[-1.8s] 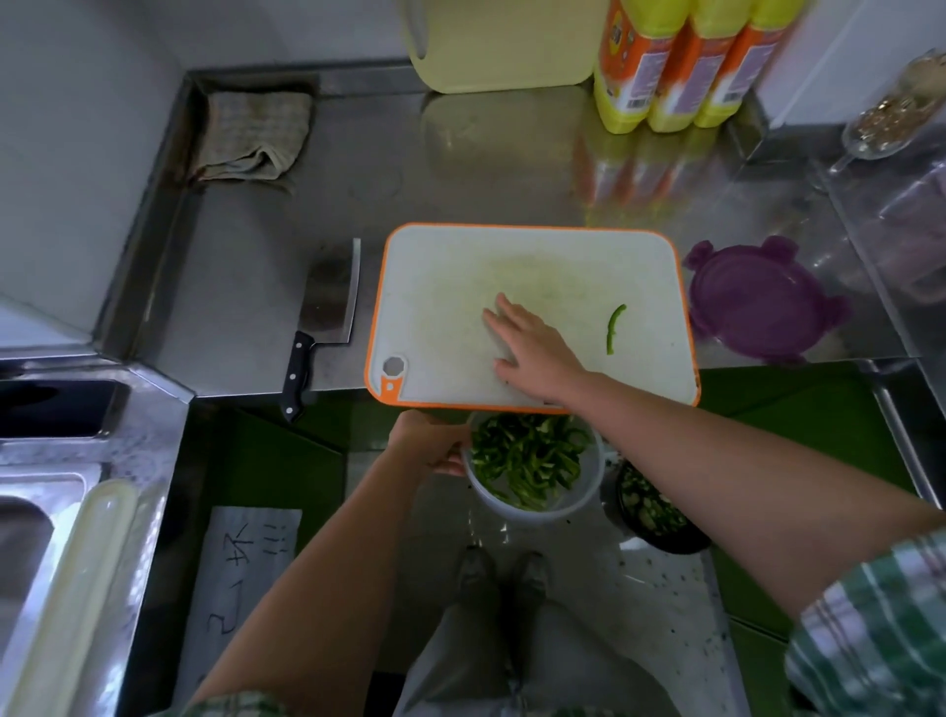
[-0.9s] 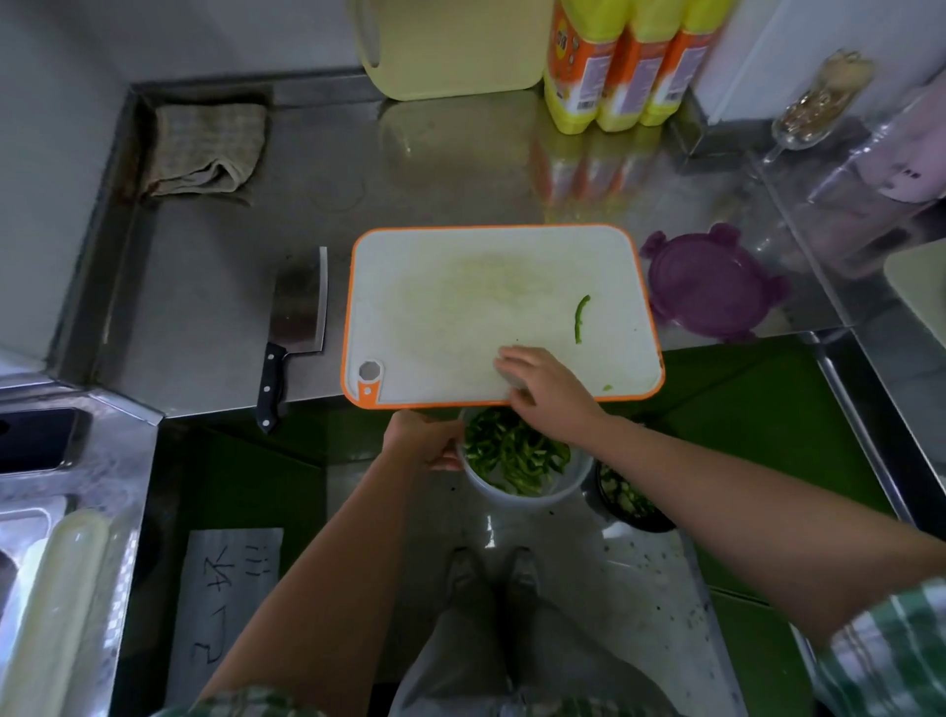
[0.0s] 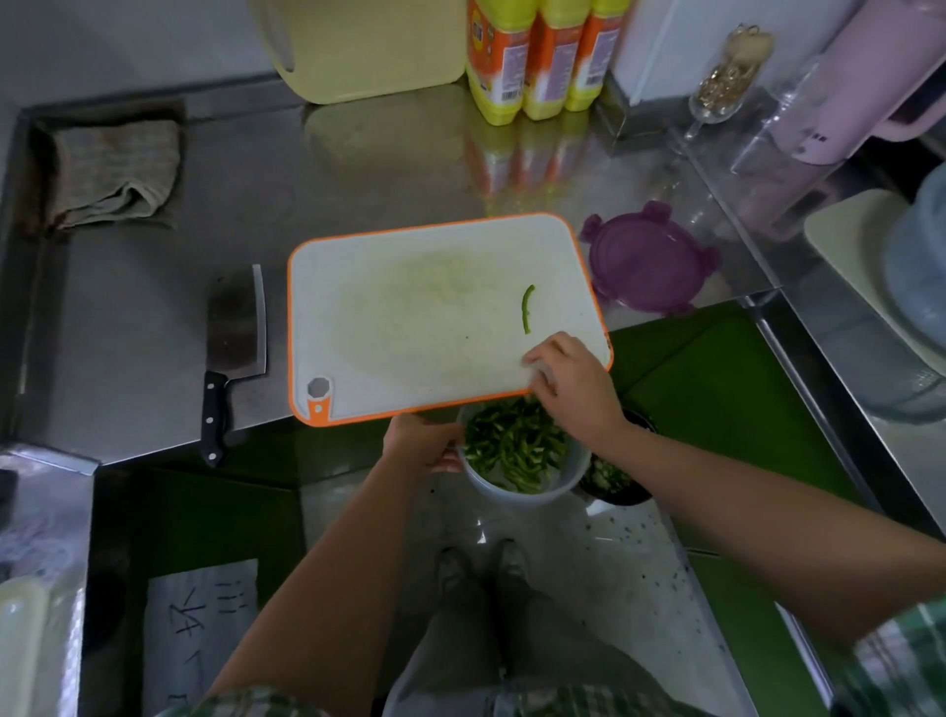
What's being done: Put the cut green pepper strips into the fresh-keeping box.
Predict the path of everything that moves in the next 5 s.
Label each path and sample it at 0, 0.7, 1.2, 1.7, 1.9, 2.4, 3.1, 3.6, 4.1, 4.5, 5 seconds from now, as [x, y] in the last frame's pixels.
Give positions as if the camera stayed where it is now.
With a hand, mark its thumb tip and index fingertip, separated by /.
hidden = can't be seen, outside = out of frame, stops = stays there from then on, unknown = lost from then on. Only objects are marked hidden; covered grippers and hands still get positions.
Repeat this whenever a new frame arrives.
clear round food box: [522, 449] [539, 447] [534, 443] [531, 439] [530, 438] [532, 438] [532, 447] [522, 447] [515, 454] [506, 439] [527, 443]
white cutting board with orange rim: [442, 315] [442, 315] [442, 315] [442, 315] [442, 315] [442, 315] [442, 315] [442, 315] [442, 315] [434, 291] [433, 268]
curved green pepper strip: [526, 308] [526, 308] [526, 308] [526, 308] [519, 311] [511, 341] hidden hidden hidden hidden hidden
left hand: [463, 439]/[457, 448] [477, 436]/[473, 440] [471, 434]/[469, 437] [468, 426]/[466, 429] [468, 427]/[464, 430] [466, 425]/[464, 427] [471, 432]/[467, 438] [467, 430]/[462, 436] [457, 435]/[450, 443] [458, 413]/[447, 417] [470, 421]/[463, 422]
right hand: [540, 375]/[531, 365] [551, 367]/[560, 373] [528, 378]/[526, 374] [508, 346]/[510, 318] [519, 336]/[506, 337] [523, 338]/[518, 327] [521, 388]/[509, 359] [504, 399]/[490, 399] [512, 394]/[505, 416] [498, 373]/[488, 391] [521, 366]/[529, 369]

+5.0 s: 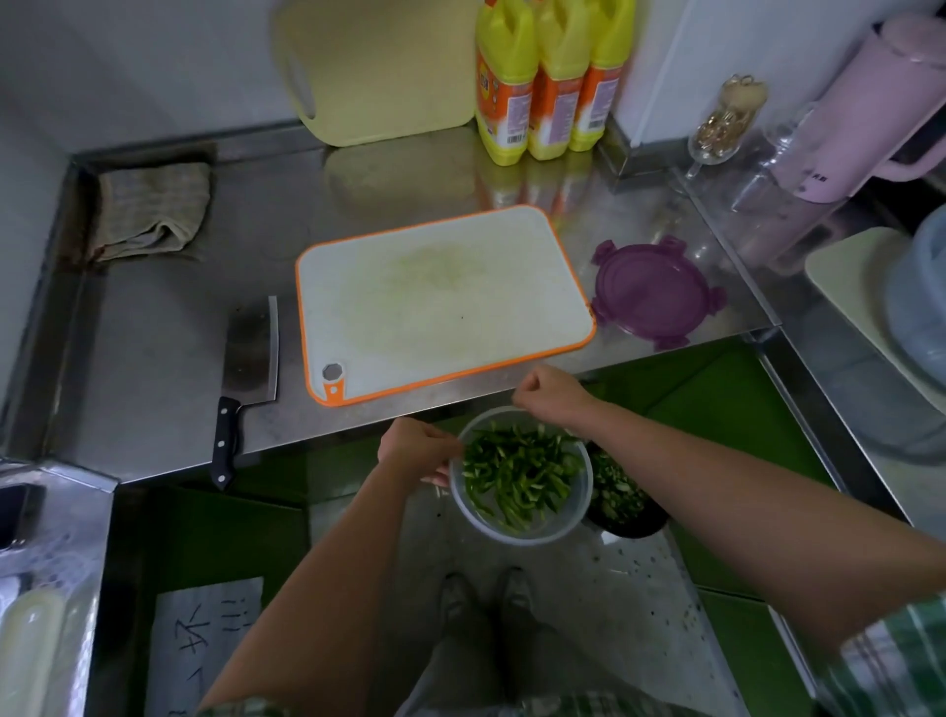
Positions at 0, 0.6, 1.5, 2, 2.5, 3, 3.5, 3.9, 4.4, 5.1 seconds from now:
clear round food box: [520, 476] [528, 365] [513, 298] [518, 300] [515, 299] [518, 293] [513, 302] stops
purple snap-on lid: [655, 291] [655, 291] [655, 291] [655, 291] [592, 215] [522, 281] [511, 306] stops
left hand: [466, 452]/[459, 453] [459, 334]/[463, 337] [464, 304]/[445, 305] [467, 303]/[446, 308] [471, 298]/[451, 308] [443, 242]/[451, 290] [485, 291]/[452, 291] [478, 296]/[441, 281] [548, 335]/[491, 248] [551, 340]/[492, 253]
right hand: [517, 400]/[524, 404] [581, 340]/[591, 362] [567, 268]/[559, 318] [574, 320]/[586, 315] [638, 185]/[632, 165] [582, 255]/[574, 237] [544, 277]/[561, 287] [550, 295]/[564, 301] [551, 290]/[600, 265] [541, 294]/[577, 294]

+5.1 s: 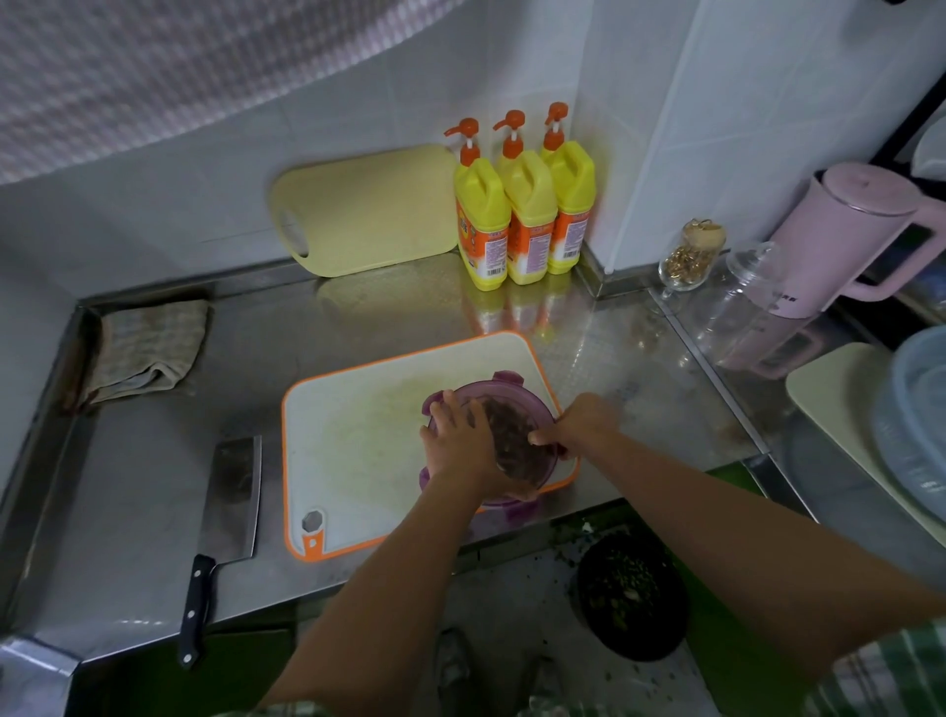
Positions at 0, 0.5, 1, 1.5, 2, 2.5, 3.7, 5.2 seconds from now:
clear round food box: [495, 446] [494, 455] [494, 459] [511, 456] [516, 458] [519, 452] [632, 420] [649, 423]
purple snap-on lid: [495, 442] [494, 450] [494, 453] [511, 450] [516, 453] [519, 444] [635, 410] [652, 412]
white cutting board with orange rim: [420, 442] [420, 442] [420, 442] [420, 442] [420, 442] [420, 442] [420, 442] [430, 458]
left hand: [532, 491]/[472, 395] [514, 486]/[452, 395] [501, 493]/[462, 388] [511, 483]/[440, 403] [512, 482]/[455, 412] [507, 448]/[456, 429] [619, 430]/[588, 410] [428, 544]/[431, 521]
right hand: [522, 438]/[558, 434] [508, 430]/[535, 405] [513, 448]/[543, 431] [512, 449]/[523, 384] [514, 452]/[536, 393] [524, 446]/[575, 423] [646, 419]/[696, 426] [518, 525]/[513, 507]

